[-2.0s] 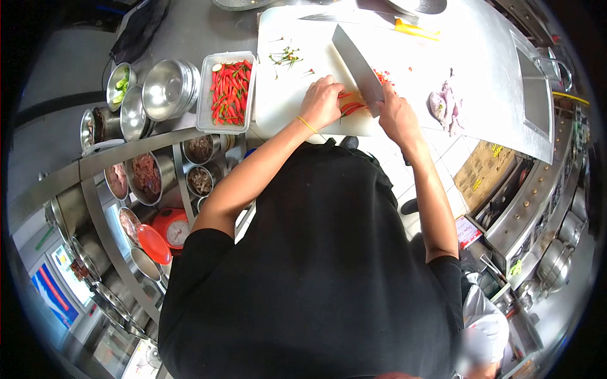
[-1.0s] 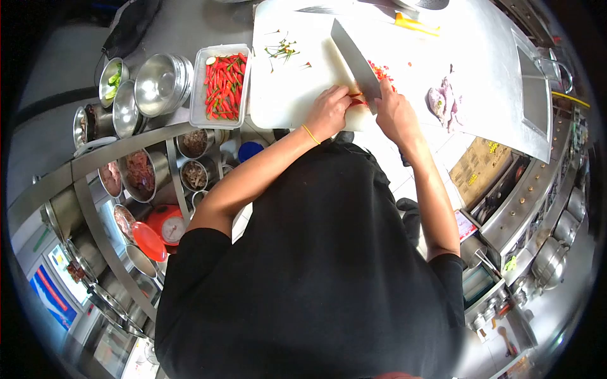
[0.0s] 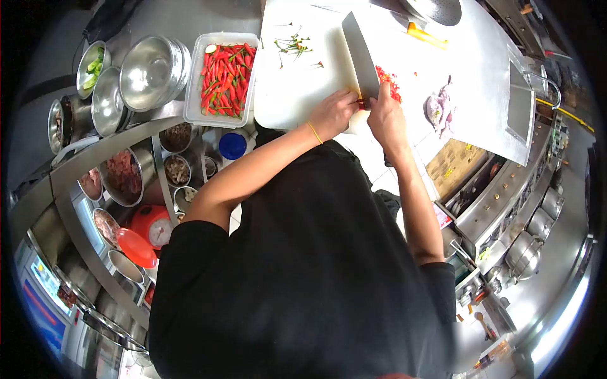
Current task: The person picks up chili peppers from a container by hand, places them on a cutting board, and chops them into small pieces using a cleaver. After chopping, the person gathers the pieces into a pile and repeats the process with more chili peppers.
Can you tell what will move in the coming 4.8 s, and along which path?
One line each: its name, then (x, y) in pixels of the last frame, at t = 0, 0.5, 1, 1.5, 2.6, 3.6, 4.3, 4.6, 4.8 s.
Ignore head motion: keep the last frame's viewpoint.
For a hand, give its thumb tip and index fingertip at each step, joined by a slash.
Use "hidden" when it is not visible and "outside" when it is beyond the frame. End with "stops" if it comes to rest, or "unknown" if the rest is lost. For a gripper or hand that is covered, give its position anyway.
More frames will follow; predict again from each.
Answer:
left hand: (354, 104)/(362, 101) (354, 103)/(356, 104) (349, 105)/(357, 104) (346, 103)/(352, 102) (349, 99)/(354, 99) (344, 94)/(347, 93) (325, 75)/(328, 74) (350, 87)/(355, 86) (347, 89)/(350, 90)
right hand: (374, 98)/(381, 93) (377, 104)/(385, 96) (369, 102)/(378, 95) (366, 89)/(377, 82) (367, 102)/(377, 94) (380, 103)/(388, 94) (379, 89)/(387, 81) (382, 89)/(388, 81) (377, 91)/(385, 84)

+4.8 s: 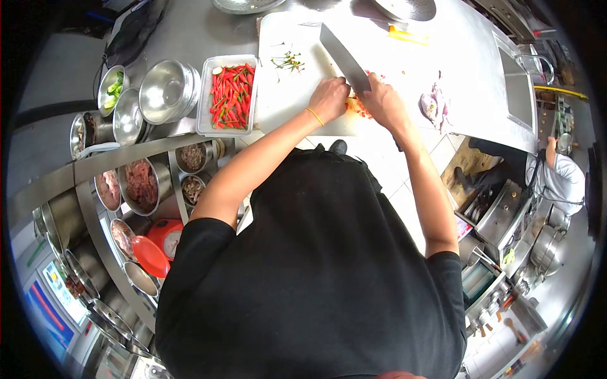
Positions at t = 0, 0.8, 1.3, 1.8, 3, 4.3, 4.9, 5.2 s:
steel cleaver: (347, 64) (347, 64) (349, 63) (348, 70) (351, 68) (353, 87) stops
left hand: (340, 95)/(343, 96) (337, 98)/(339, 95) (311, 81)/(314, 76) (340, 99)/(341, 100) (311, 80)/(313, 79) (216, 73)/(216, 72) (229, 87)/(235, 84) (232, 75)/(233, 71)
right hand: (365, 90)/(371, 83) (365, 88)/(371, 77) (368, 87)/(373, 78) (365, 100)/(371, 93) (369, 92)/(376, 83) (376, 113)/(378, 99) (378, 115)/(383, 100) (379, 115)/(384, 96)

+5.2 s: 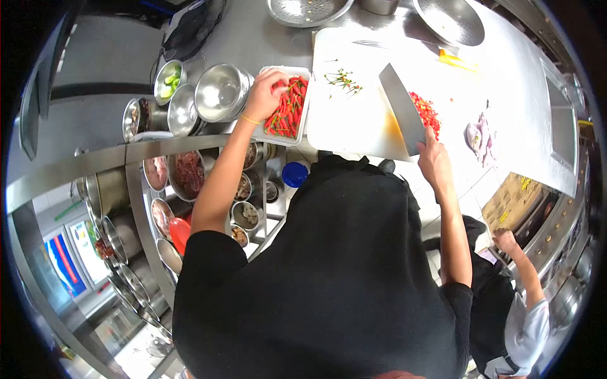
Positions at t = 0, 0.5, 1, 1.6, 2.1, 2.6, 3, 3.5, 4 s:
steel cleaver: (404, 111) (403, 110) (403, 110) (403, 111) (417, 102) (407, 102) (404, 92) (402, 91) (402, 98)
straight red chili pepper: (284, 88) (367, 115) stops
curved red chili pepper: hidden hidden (279, 83) (373, 112) (400, 109) (399, 125) (401, 128) stops
left hand: (286, 87)/(286, 83) (304, 93)/(311, 86) (271, 84)/(271, 81) (357, 111)/(355, 104) (389, 107)/(390, 103) (391, 130)/(389, 124) (390, 133)/(391, 127) stops
right hand: (422, 142)/(429, 123) (421, 143)/(425, 131) (421, 144)/(425, 129) (420, 144)/(427, 129) (429, 133)/(435, 120) (420, 134)/(426, 125) (418, 121)/(425, 113) (413, 121)/(420, 115) (415, 130)/(421, 122)

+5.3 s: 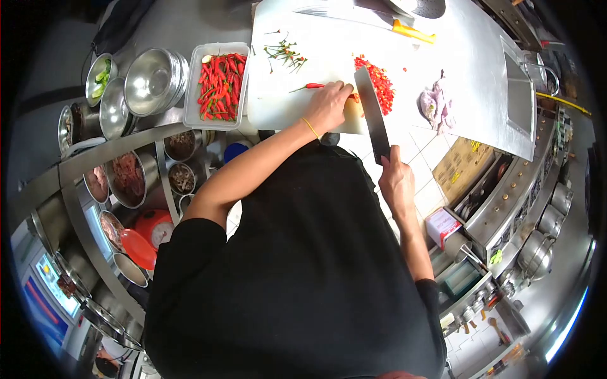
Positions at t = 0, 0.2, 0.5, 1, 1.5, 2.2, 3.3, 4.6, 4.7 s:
steel cleaver: (373, 115) (370, 121) (363, 106) (362, 103) (362, 115) (360, 106) (358, 111) (354, 111) (366, 114)
left hand: (341, 98)/(347, 93) (345, 97)/(348, 92) (340, 100)/(349, 94) (338, 98)/(345, 92) (336, 96)/(342, 93) (334, 92)/(336, 91) (329, 94)/(333, 93) stops
right hand: (384, 157)/(391, 152) (382, 163)/(389, 160) (375, 148)/(380, 142) (377, 146)/(382, 139) (374, 154)/(380, 147) (379, 149)/(385, 141) (376, 152)/(382, 144) (373, 150)/(379, 140) (383, 150)/(390, 138)

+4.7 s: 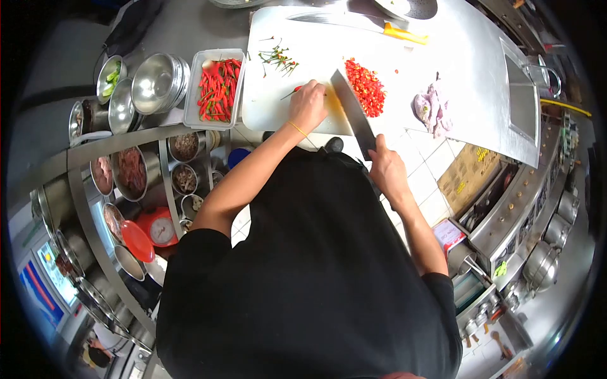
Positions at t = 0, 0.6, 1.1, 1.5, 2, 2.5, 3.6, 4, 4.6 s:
steel cleaver: (355, 115) (389, 95) (349, 81) (334, 67) (332, 70) (328, 67) (324, 64) stops
straight red chili pepper: (299, 89) (299, 89) (323, 105) stops
left hand: (321, 94)/(321, 93) (266, 56)/(265, 54) (308, 105)/(313, 105) (311, 107)/(315, 105) stops
right hand: (372, 150)/(379, 139) (405, 136)/(411, 127) (367, 111)/(371, 96) (347, 99)/(355, 91) (338, 100)/(346, 91) (338, 98)/(346, 89) (329, 100)/(338, 92) (333, 98)/(344, 88) (328, 99)/(337, 93)

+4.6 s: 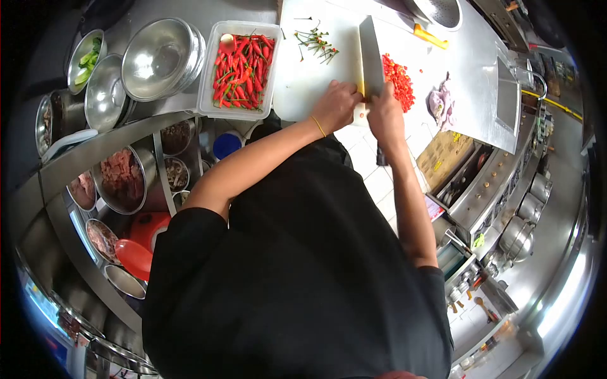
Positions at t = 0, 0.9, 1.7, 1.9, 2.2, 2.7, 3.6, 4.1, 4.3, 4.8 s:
steel cleaver: (372, 60) (372, 62) (380, 62) (388, 63) (375, 78) (383, 69) (386, 74) (383, 68) stops
left hand: (352, 100)/(358, 98) (354, 96)/(364, 94) (341, 83)/(347, 80) (329, 49)/(332, 48) (262, 25)/(266, 18) (220, 85)/(224, 74) (259, 45)/(252, 43) (260, 42)/(257, 39) (257, 41)/(256, 40) (236, 37)/(226, 34)
right hand: (374, 96)/(383, 90) (375, 91)/(385, 82) (390, 92)/(395, 85) (393, 99)/(397, 95) (389, 111)/(389, 100) (398, 99)/(401, 88) (398, 101)/(394, 74) (394, 93)/(396, 71) (400, 94)/(399, 73) (401, 88)/(401, 69)

